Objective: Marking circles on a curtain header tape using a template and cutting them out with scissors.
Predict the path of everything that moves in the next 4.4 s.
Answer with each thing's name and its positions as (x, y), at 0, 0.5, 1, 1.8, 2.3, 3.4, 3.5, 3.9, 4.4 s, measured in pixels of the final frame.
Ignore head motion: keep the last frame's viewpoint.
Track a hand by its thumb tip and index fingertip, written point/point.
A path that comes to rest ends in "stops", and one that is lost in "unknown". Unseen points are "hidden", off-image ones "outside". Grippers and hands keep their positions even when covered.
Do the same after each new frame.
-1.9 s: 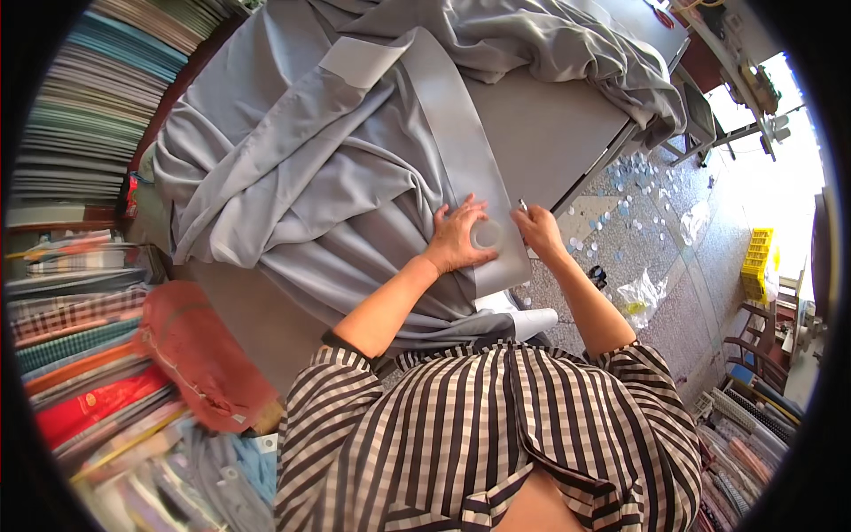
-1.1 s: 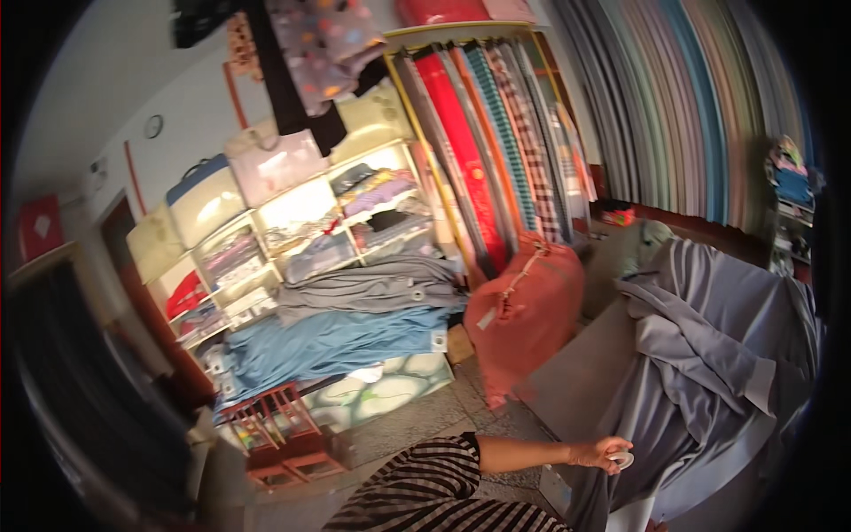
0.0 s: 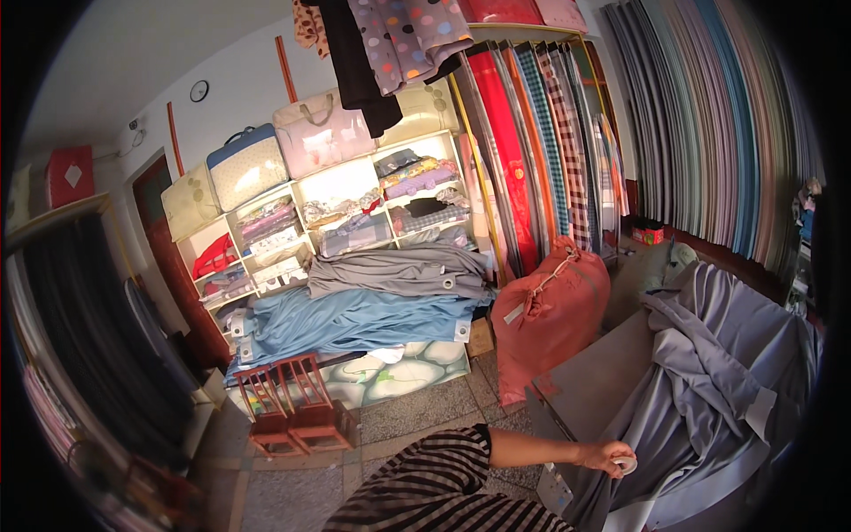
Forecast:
white plastic ring template: (625, 464) (669, 434) (697, 425) (636, 396) (721, 473) (660, 519) stops
grey curtain with header tape: (705, 399) (687, 423) (669, 452) (654, 426) (664, 443) (665, 436) (661, 428) stops
left hand: (618, 477)/(634, 461) (660, 441)/(673, 426) (694, 434)/(705, 419) (633, 403)/(648, 390) (714, 479)/(733, 468) (646, 522)/(672, 518) stops
right hand: (646, 524)/(647, 529) outside outside outside outside outside outside outside outside

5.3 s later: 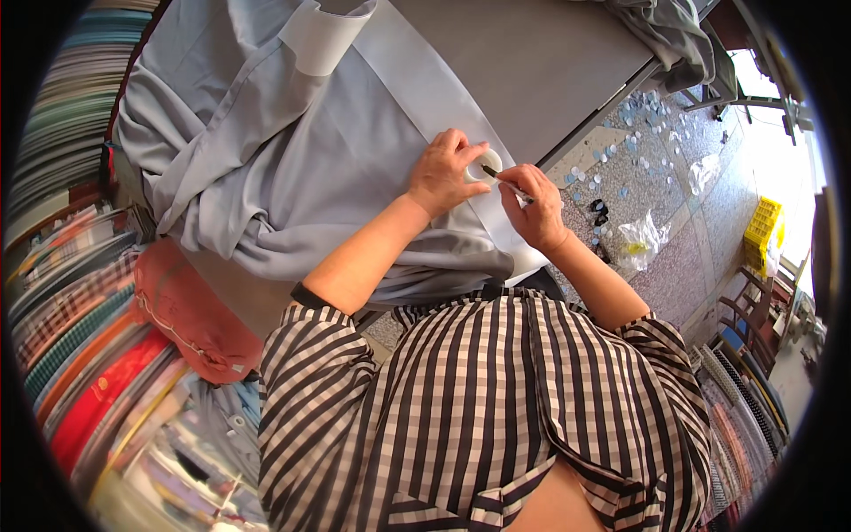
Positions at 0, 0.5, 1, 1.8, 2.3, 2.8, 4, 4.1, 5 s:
white plastic ring template: (484, 165) (479, 165) (478, 160) (412, 83) (412, 83) (410, 83) (403, 88) (403, 87) (388, 75)
black marking pen: (508, 185) (497, 178) (537, 164) (503, 131) (466, 80) (469, 68) (412, 86) (409, 73) (484, 205)
grey curtain with header tape: (319, 157) (319, 157) (319, 157) (319, 157) (319, 157) (319, 157) (319, 157) (319, 157) (303, 166)
left hand: (484, 188)/(487, 148) (479, 178)/(486, 148) (478, 176)/(479, 137) (421, 100)/(405, 63) (422, 100)/(405, 64) (420, 103)/(405, 66) (412, 99)/(402, 68) (412, 98)/(401, 70) (405, 92)/(386, 58)
right hand: (505, 186)/(505, 175) (485, 179)/(490, 174) (530, 163)/(532, 163) (499, 129)/(500, 130) (460, 77)/(462, 77) (464, 66)/(465, 66) (401, 80)/(401, 78) (401, 76)/(403, 75) (488, 220)/(497, 213)

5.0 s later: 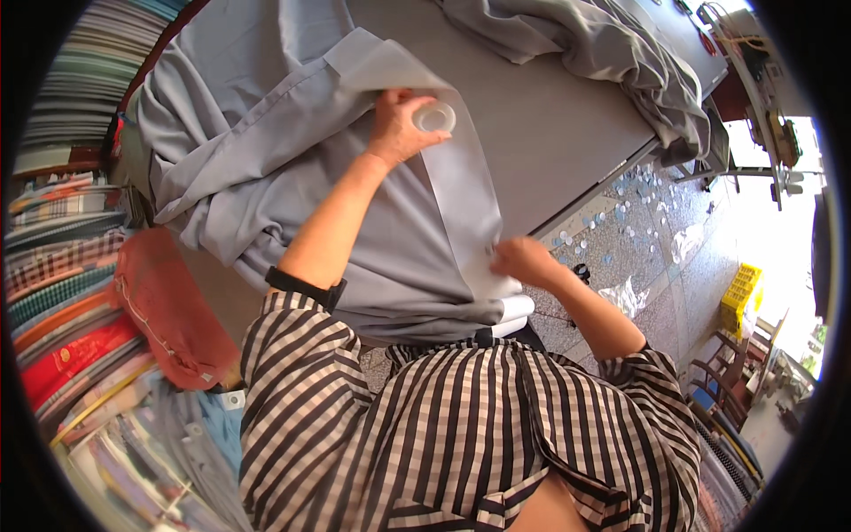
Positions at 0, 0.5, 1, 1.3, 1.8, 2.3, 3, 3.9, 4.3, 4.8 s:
white plastic ring template: (433, 118) (475, 163) (456, 158) (433, 146) (482, 181) (492, 207) (494, 207) (494, 208) (495, 208) (456, 122)
black marking pen: (493, 251) (522, 294) (538, 256) (540, 246) (540, 247) (543, 248) (547, 221) (512, 218) (515, 208) (536, 185)
grey curtain with header tape: (326, 186) (342, 171) (345, 181) (338, 178) (339, 185) stops
left hand: (445, 137)/(434, 102) (478, 183)/(473, 147) (471, 168)/(455, 143) (442, 138)/(431, 135) (489, 195)/(472, 161) (493, 225)/(491, 190) (496, 226)/(494, 191) (497, 221)/(494, 193) (498, 223)/(495, 192) (467, 144)/(454, 108)
right hand: (496, 265)/(504, 260) (515, 310)/(525, 301) (531, 263)/(540, 251) (525, 250)/(534, 248) (523, 253)/(534, 251) (528, 254)/(538, 252) (547, 221)/(546, 216) (504, 217)/(508, 216) (510, 207)/(514, 206) (539, 179)/(535, 183)

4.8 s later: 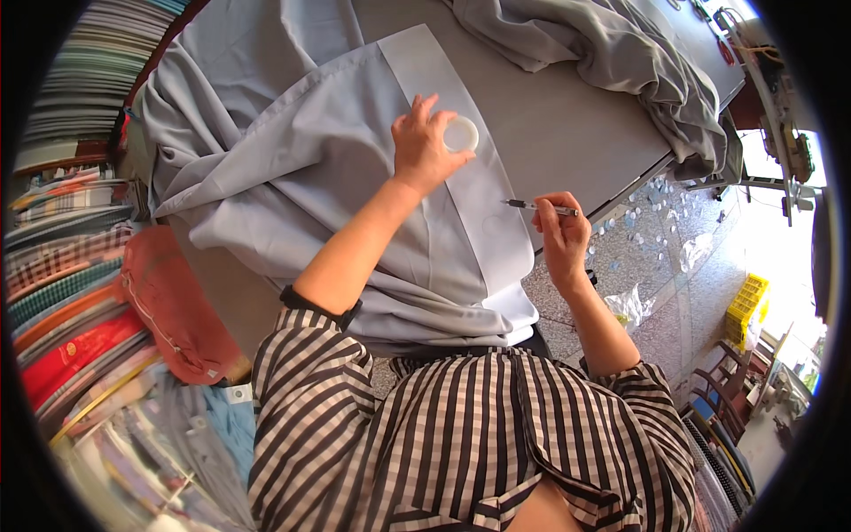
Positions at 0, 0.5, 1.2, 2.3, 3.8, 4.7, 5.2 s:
white plastic ring template: (460, 134) (459, 129) (461, 130) (456, 131) (425, 69) stops
black marking pen: (540, 207) (527, 177) (513, 125) (457, 115) (485, 88) (435, 55) (423, 47)
left hand: (471, 158)/(458, 120) (466, 150)/(455, 114) (470, 152)/(455, 115) (469, 149)/(455, 118) (437, 85)/(419, 56) stops
right hand: (544, 202)/(540, 205) (527, 174)/(525, 177) (514, 125)/(512, 124) (458, 118)/(463, 118) (487, 87)/(487, 91) (436, 60)/(436, 57) (423, 49)/(429, 52)

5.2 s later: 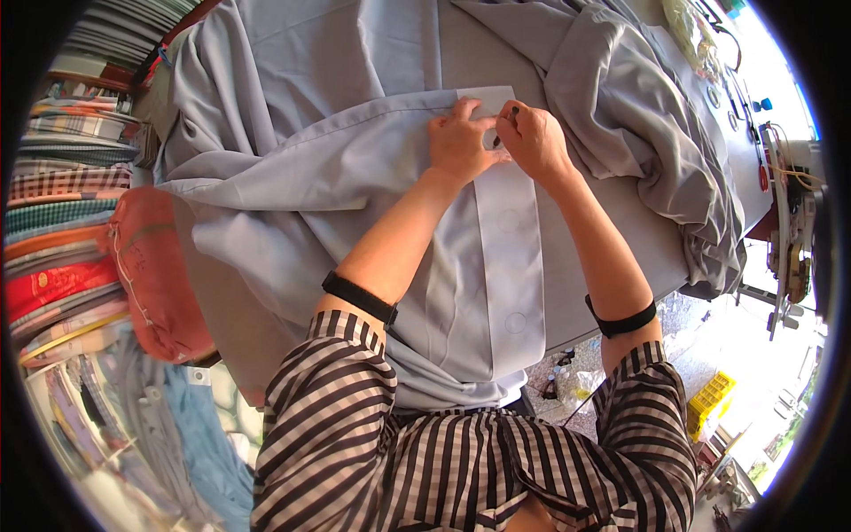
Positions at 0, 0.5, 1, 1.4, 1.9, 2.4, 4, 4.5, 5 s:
white plastic ring template: (493, 138) (501, 138) (579, 402) (629, 426) (669, 403) (746, 320) (746, 151) stops
black marking pen: (508, 122) (618, 270) (585, 411) (623, 440) (660, 421) (741, 338) (762, 167) stops
grey curtain with header tape: (352, 213) (352, 213) (352, 213) (370, 250) (301, 224) (509, 125) stops
grey curtain with header tape: (632, 126) (632, 126) (632, 126) (632, 126) (632, 126) (651, 153) (601, 139) (587, 155) (588, 137)
left hand: (503, 157)/(493, 121) (509, 158)/(497, 118) (561, 399)/(583, 359) (446, 360)/(470, 325) (136, 301)/(131, 292) (625, 164)/(612, 130) outside (506, 84)/(481, 72) (703, 260)/(696, 245)
right hand: (504, 121)/(508, 125) (624, 244)/(611, 256) (578, 381)/(568, 390) (622, 412)/(617, 417) (658, 391)/(653, 393) (731, 312)/(725, 317) (744, 205)/(740, 200) (686, 265)/(684, 258) (703, 271)/(698, 263)

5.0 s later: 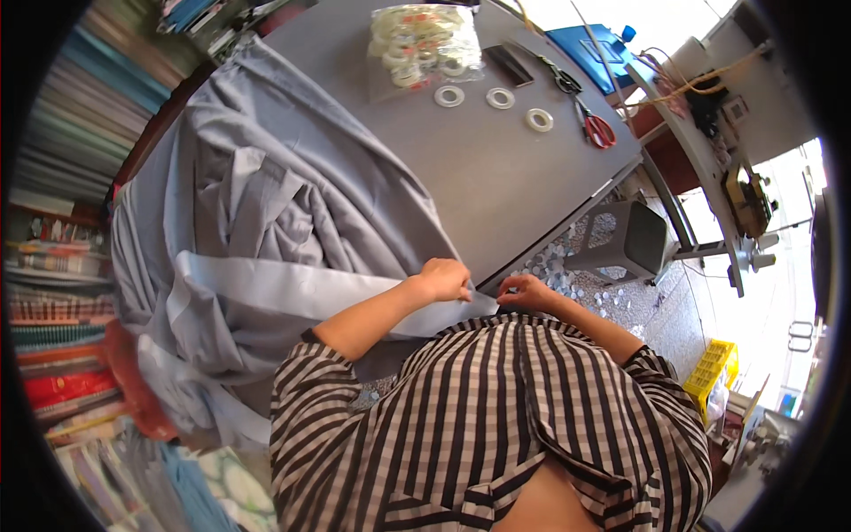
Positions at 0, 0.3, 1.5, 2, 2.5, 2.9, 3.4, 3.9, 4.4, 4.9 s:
black marking pen: (581, 122) (581, 122) (581, 122) (581, 122) (581, 122) (581, 122) (581, 110) (566, 181) (397, 473) (325, 521)
grey curtain with header tape: (299, 239) (313, 227) (317, 251) (317, 234) (301, 244) (314, 234) (321, 232) (300, 230) stops
left hand: (469, 298)/(456, 285) (491, 153)/(483, 164) (409, 188)/(399, 175) (468, 180)/(465, 180) (454, 200)/(435, 199) (467, 207)/(458, 211) (479, 183)/(459, 191) (542, 226)/(527, 200) (400, 461)/(397, 455) (328, 525)/(328, 522)
right hand: (499, 304)/(500, 294) (529, 255)/(524, 241) (510, 257)/(507, 239) (483, 215)/(494, 173) (465, 228)/(459, 220) (486, 226)/(480, 231) (571, 129)/(574, 127) (560, 184)/(562, 189) (407, 441)/(404, 435) (334, 507)/(339, 500)

